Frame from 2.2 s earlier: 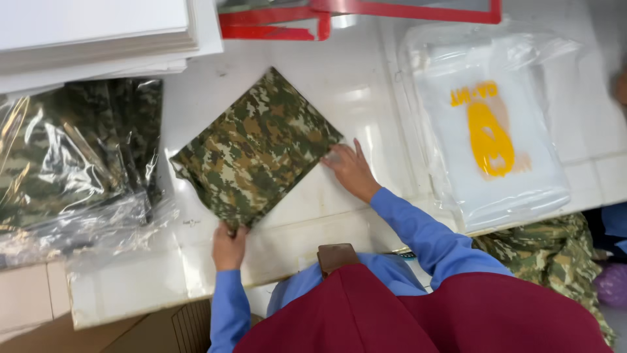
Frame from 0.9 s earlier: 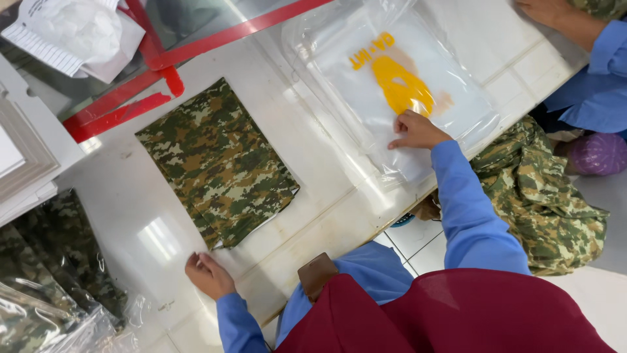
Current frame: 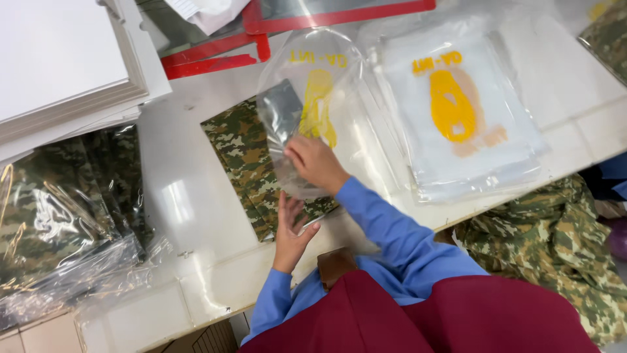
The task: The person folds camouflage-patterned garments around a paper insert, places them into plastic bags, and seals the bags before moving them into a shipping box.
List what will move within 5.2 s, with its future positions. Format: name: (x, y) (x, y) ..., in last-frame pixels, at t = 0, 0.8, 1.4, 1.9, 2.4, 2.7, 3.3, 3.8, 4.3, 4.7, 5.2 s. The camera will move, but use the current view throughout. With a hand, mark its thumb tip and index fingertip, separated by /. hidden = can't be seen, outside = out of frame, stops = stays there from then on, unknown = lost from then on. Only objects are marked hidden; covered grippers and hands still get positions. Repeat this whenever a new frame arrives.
folded camouflage shirt: (260, 162) (260, 162) (260, 162) (260, 162) (260, 162) (260, 162) (281, 192) (290, 191) (284, 189) (280, 190) (299, 189)
clear plastic bag with yellow logo: (313, 113) (277, 162) (278, 164) (208, 124) (226, 102) (232, 107) (223, 134) (202, 141) (236, 122) (248, 120) (298, 180)
left hand: (322, 223)/(281, 192) (299, 229)/(287, 249) (235, 249)/(239, 239) (167, 185)/(147, 176) (194, 135)/(163, 132) (201, 138)/(195, 133) (240, 206)/(232, 192) (269, 130)/(265, 120) (298, 146)/(302, 134) (230, 190)/(225, 174) (291, 281)/(279, 252)
right hand: (284, 152)/(289, 153) (297, 226)/(297, 225) (326, 209)/(310, 203) (303, 108)/(295, 104) (271, 80)/(274, 67) (284, 84)/(279, 74) (301, 122)/(295, 111) (304, 129)/(303, 120) (306, 127)/(308, 124) (322, 145)/(319, 149) (376, 231)/(375, 232)

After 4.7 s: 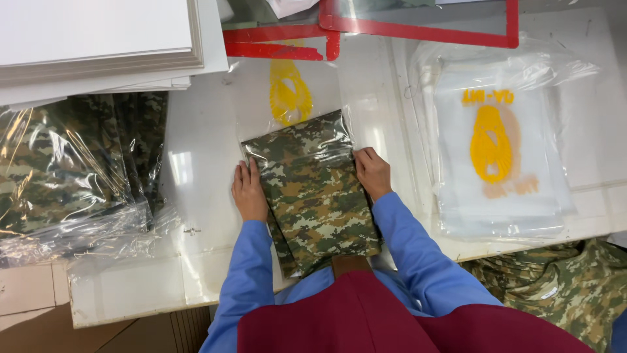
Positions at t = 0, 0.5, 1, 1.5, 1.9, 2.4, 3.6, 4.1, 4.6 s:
folded camouflage shirt: (311, 193) (329, 194) (335, 201) (316, 244) outside (35, 182) (32, 161) stops
clear plastic bag with yellow logo: (292, 113) (328, 184) (335, 200) (319, 236) outside (37, 187) (34, 173) stops
camouflage T-shirt: hidden hidden hidden hidden hidden hidden hidden (567, 338) (550, 323)
left hand: (253, 177)/(252, 160) (296, 281)/(289, 250) (301, 286)/(302, 280) (288, 311)/(289, 304) outside outside (179, 318)/(149, 290) (284, 293)/(281, 259) (362, 320)/(365, 285)
right hand: (357, 153)/(353, 157) (393, 253)/(391, 253) (384, 255)/(390, 236) (401, 199)/(388, 159) (288, 351)/(254, 334) (115, 211)/(102, 184) (236, 269)/(232, 242) (384, 283)/(388, 268) outside

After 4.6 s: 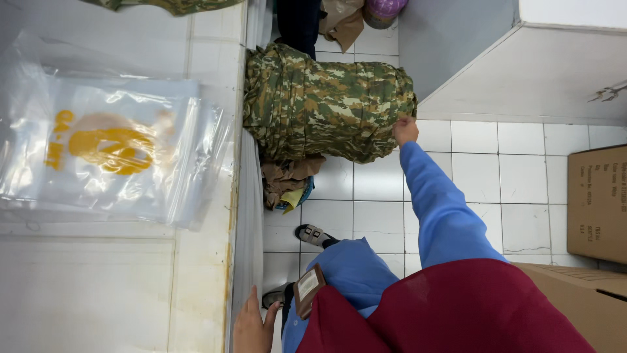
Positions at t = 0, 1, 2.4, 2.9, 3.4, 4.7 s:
camouflage T-shirt: (333, 106) (334, 100) outside outside outside (100, 334)
left hand: (279, 304)/(254, 287) (283, 293)/(258, 281) outside outside outside outside
right hand: (400, 122)/(399, 118) (389, 97)/(394, 105) (103, 275)/(101, 292) outside (187, 225)/(166, 215) (53, 205)/(37, 177)

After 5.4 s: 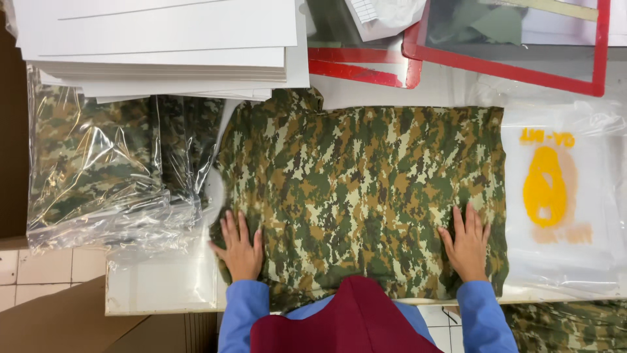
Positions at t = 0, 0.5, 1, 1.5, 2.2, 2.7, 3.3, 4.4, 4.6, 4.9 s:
camouflage T-shirt: (361, 201) (366, 219) stops
white paper insert: (157, 20) (157, 20) outside outside outside outside (156, 235) (425, 208) (420, 202) (333, 214)
left hand: (258, 226)/(239, 209) (262, 225)/(235, 208) (261, 224)/(237, 208) (260, 224)/(236, 208) (260, 224)/(236, 209) (262, 223)/(234, 207) (219, 277)/(199, 275) (351, 277)/(332, 239) (349, 278)/(318, 233) (283, 256)/(244, 240)
right hand: (441, 226)/(455, 203) (367, 109)/(365, 81) outside/(295, 13) (298, 74)/(269, 77) (250, 68)/(270, 55) outside (456, 165)/(471, 151) (457, 240)/(464, 232) (457, 235)/(465, 230) (401, 217)/(403, 206)

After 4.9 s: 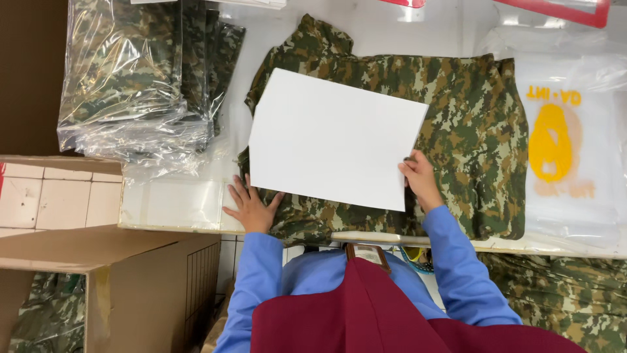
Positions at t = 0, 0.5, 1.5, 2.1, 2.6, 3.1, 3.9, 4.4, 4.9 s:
camouflage T-shirt: (387, 147) (387, 147) (397, 124) (405, 124) (394, 126) (397, 139) (392, 149) (389, 167) (407, 161)
white paper insert: (335, 139) (310, 140) (335, 107) stops
left hand: (285, 192)/(249, 175) (274, 231)/(238, 240) (310, 132)/(296, 115) (290, 120)/(283, 108) (286, 122)/(282, 109) (289, 134)/(285, 124) (302, 77)/(290, 56) (277, 170)/(276, 168) (294, 162)/(292, 159)
right hand: (402, 164)/(406, 155) (382, 151)/(389, 139) (376, 148)/(390, 145) (416, 207)/(425, 180) (519, 154)/(529, 155) (510, 171)/(531, 171) (492, 106)/(505, 90) (515, 193)/(514, 189) (549, 154)/(563, 151)

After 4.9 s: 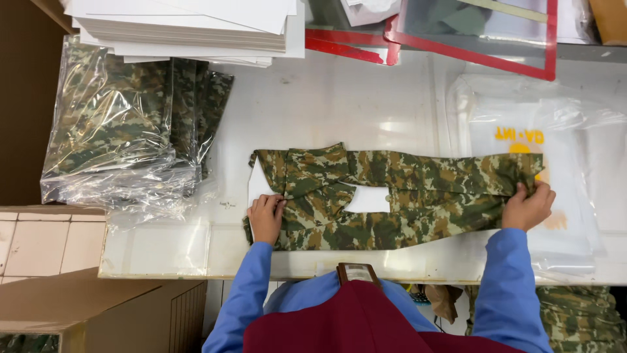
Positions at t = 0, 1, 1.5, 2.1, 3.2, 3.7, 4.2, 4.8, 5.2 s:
camouflage T-shirt: (392, 198) (391, 190) (395, 191) (400, 197) (380, 188) (399, 189) (398, 180) (401, 180) (403, 182)
left hand: (283, 203)/(281, 200) (259, 214)/(255, 204) (287, 202)/(284, 205) (283, 196)/(281, 204) (285, 204)/(282, 208) (282, 201)/(279, 204) stops
right hand: (522, 187)/(533, 184) (325, 207)/(323, 192) (296, 201)/(295, 202) (292, 209)/(291, 206) outside (276, 158)/(276, 165) (275, 190)/(275, 192) (279, 190)/(269, 192) (293, 194)/(280, 192)

